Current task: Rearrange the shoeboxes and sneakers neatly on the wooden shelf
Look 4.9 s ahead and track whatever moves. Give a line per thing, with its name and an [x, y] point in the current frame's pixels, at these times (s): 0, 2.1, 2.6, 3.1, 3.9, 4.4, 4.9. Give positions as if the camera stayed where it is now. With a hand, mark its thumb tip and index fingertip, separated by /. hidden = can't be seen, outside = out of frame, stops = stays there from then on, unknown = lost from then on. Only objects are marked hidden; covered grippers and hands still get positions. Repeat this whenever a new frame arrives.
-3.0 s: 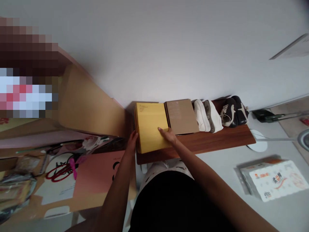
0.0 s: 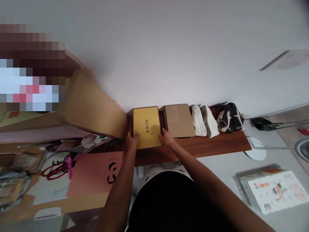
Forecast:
left hand: [138, 133]/[133, 131] [175, 132]/[168, 127] unknown
right hand: [159, 134]/[160, 130] [184, 130]/[177, 128] [189, 133]/[185, 125] [200, 132]/[197, 124] [186, 127]/[185, 123] [199, 128]/[199, 123] [210, 135]/[210, 131]

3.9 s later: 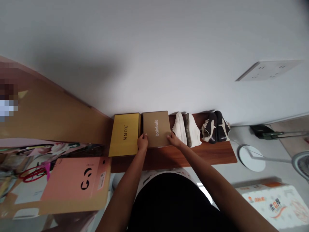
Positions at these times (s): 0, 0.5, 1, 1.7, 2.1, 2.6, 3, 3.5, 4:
left hand: [147, 134]/[145, 133] [157, 134]/[152, 129] unknown
right hand: [166, 136]/[167, 131] [178, 138]/[181, 132] [194, 145]/[195, 140] [193, 145]/[195, 143] [191, 141]/[191, 140] [190, 141]/[190, 138] [221, 136]/[224, 134] [221, 138]/[223, 138] [218, 136]/[217, 137]

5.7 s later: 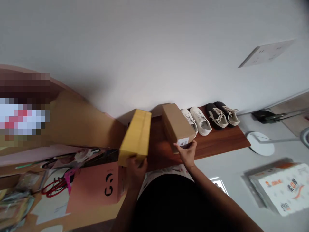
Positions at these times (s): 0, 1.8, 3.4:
yellow shoebox: [136, 137] [143, 133] [143, 133]
brown shoebox: [177, 125] [170, 125] [170, 125]
left hand: [143, 158]/[138, 156] [195, 128]/[189, 125] [194, 142]/[193, 141]
right hand: [175, 144]/[186, 140] [212, 126]/[208, 125] [235, 126]/[233, 124]

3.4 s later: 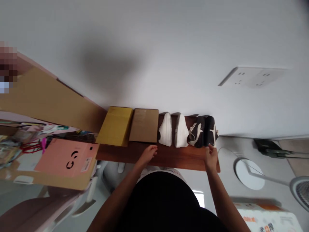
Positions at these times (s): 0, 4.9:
left hand: [157, 150]/[158, 148] [103, 133]/[104, 130]

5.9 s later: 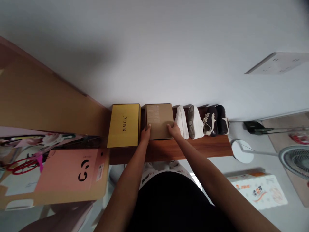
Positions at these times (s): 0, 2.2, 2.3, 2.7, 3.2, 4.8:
left hand: [150, 126]/[150, 126] [150, 132]/[149, 132] [152, 134]/[154, 134] [148, 135]/[148, 133] [146, 132]/[144, 130] [184, 137]/[181, 133]

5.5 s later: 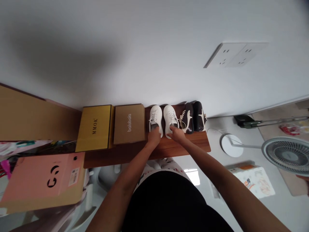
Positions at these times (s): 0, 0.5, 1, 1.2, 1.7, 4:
black sneaker with cream stripe: [199, 116] [199, 116] [199, 116] [199, 116] [199, 115] [192, 115]
left hand: [161, 135]/[160, 132] [157, 132]/[158, 131] [158, 132]/[159, 131] [159, 132]/[159, 132] [179, 135]/[178, 127] unknown
right hand: [168, 135]/[170, 132] [165, 134]/[166, 131] [164, 132]/[164, 131] [164, 131]/[164, 131] [192, 128]/[193, 125] [192, 127]/[191, 127]

